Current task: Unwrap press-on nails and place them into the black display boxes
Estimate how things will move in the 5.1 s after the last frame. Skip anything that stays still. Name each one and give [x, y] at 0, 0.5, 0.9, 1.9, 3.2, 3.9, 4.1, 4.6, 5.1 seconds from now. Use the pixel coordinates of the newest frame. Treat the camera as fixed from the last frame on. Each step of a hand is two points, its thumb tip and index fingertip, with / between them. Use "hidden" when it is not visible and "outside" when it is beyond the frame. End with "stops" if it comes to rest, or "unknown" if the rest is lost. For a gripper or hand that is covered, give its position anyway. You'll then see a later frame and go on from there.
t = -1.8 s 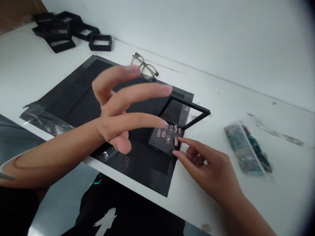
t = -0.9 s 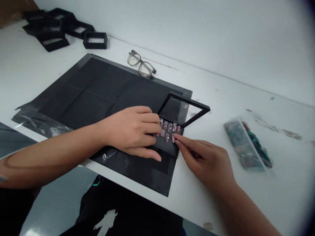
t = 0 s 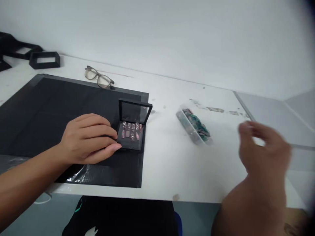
clear plastic tub of press-on nails: [194, 125] [194, 125] [177, 150] [160, 158] [158, 156] stops
left hand: [119, 143]/[112, 145] [140, 159]/[136, 156] [167, 193]/[170, 165] [160, 184]/[148, 167] [152, 176]/[148, 164] [153, 174]/[158, 158] [153, 182]/[157, 160] [154, 180]/[155, 161] [155, 177]/[156, 160]

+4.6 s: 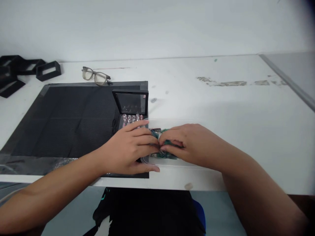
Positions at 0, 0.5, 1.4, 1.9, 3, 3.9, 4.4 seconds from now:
clear plastic tub of press-on nails: [164, 145] [164, 144] [167, 142] [195, 119] [193, 117] stops
small clear nail wrapper: hidden hidden [165, 155] [159, 162] [156, 139] [161, 122] [143, 131]
left hand: [160, 170]/[161, 151] [160, 167]/[161, 149] [150, 187]/[152, 158] [145, 173]/[142, 156] [152, 155]/[150, 149] [148, 142]/[154, 125] [122, 106]/[121, 95]
right hand: [165, 145]/[164, 149] [166, 144]/[165, 150] [170, 136]/[173, 140] [190, 109]/[194, 99] [154, 143]/[143, 128] [159, 129]/[155, 113] [143, 136]/[140, 126]

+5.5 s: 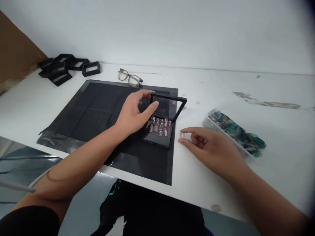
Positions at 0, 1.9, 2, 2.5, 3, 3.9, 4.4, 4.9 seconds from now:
black display box with pink nails: [162, 121] [168, 123] [168, 123] [168, 123] [172, 126] [174, 129] [173, 135] [171, 146]
small clear nail wrapper: [181, 135] [204, 174] [205, 171] [185, 136] [185, 136] [182, 136] hidden hidden
right hand: [181, 139]/[181, 135] [204, 173]/[206, 173] [208, 174]/[211, 174] [196, 139]/[189, 137] [194, 142]/[187, 140] [186, 140]/[186, 137] [201, 139]/[212, 110] [183, 164]/[185, 167]

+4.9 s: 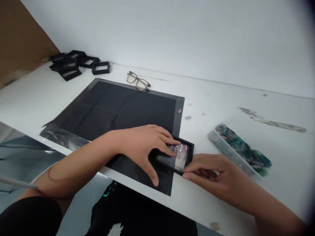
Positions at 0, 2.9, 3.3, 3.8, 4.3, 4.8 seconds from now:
black display box with pink nails: [175, 155] [20, 85] stops
empty black display box: hidden [68, 75] [97, 60] [224, 156] [207, 171] [185, 160]
left hand: [159, 185]/[180, 157] [79, 82]/[75, 78] [113, 80]/[109, 75] [222, 180]/[200, 161] [195, 209]/[237, 131] [212, 169]/[206, 131]

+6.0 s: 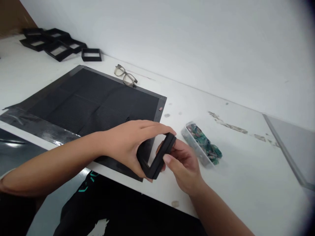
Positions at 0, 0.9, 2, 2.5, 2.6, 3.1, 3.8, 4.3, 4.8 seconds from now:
empty black display box: [157, 155] [144, 130] [137, 110] [141, 113] [141, 108] stops
glossy pink press-on nail in wrapper: hidden hidden hidden hidden hidden hidden [193, 129] [217, 122] [232, 121]
right hand: [165, 155]/[162, 157] [162, 152]/[159, 144] [193, 129]/[188, 129] [207, 130]/[206, 130] [215, 129]/[213, 128] [204, 138]/[198, 135] [197, 131]/[196, 135] [218, 124]/[219, 134] [232, 120]/[235, 135]

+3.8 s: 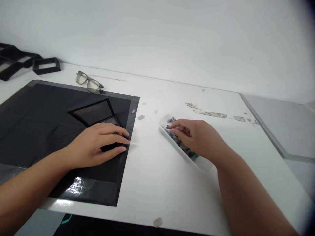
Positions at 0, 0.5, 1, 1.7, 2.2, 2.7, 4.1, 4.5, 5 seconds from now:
empty black display box: [98, 119] [98, 119] [98, 119] [98, 118] [115, 137] [120, 133] stops
glossy pink press-on nail in wrapper: [169, 128] [185, 119] [198, 115] [208, 123] [145, 164] [128, 162] [121, 158] [120, 147] [120, 140]
left hand: [122, 148]/[129, 144] [123, 148]/[129, 145] [123, 148]/[129, 141] [125, 153]/[133, 137] [130, 182]/[124, 134] [130, 174]/[139, 159] [122, 168]/[120, 157] [121, 149]/[118, 151] [121, 147]/[122, 143]
right hand: [173, 130]/[174, 134] [186, 122]/[190, 131] [197, 114]/[205, 129] [214, 122]/[208, 125] [148, 165]/[145, 168] [130, 167]/[128, 163] [136, 164]/[141, 159] [140, 156]/[142, 156] [147, 146]/[138, 151]

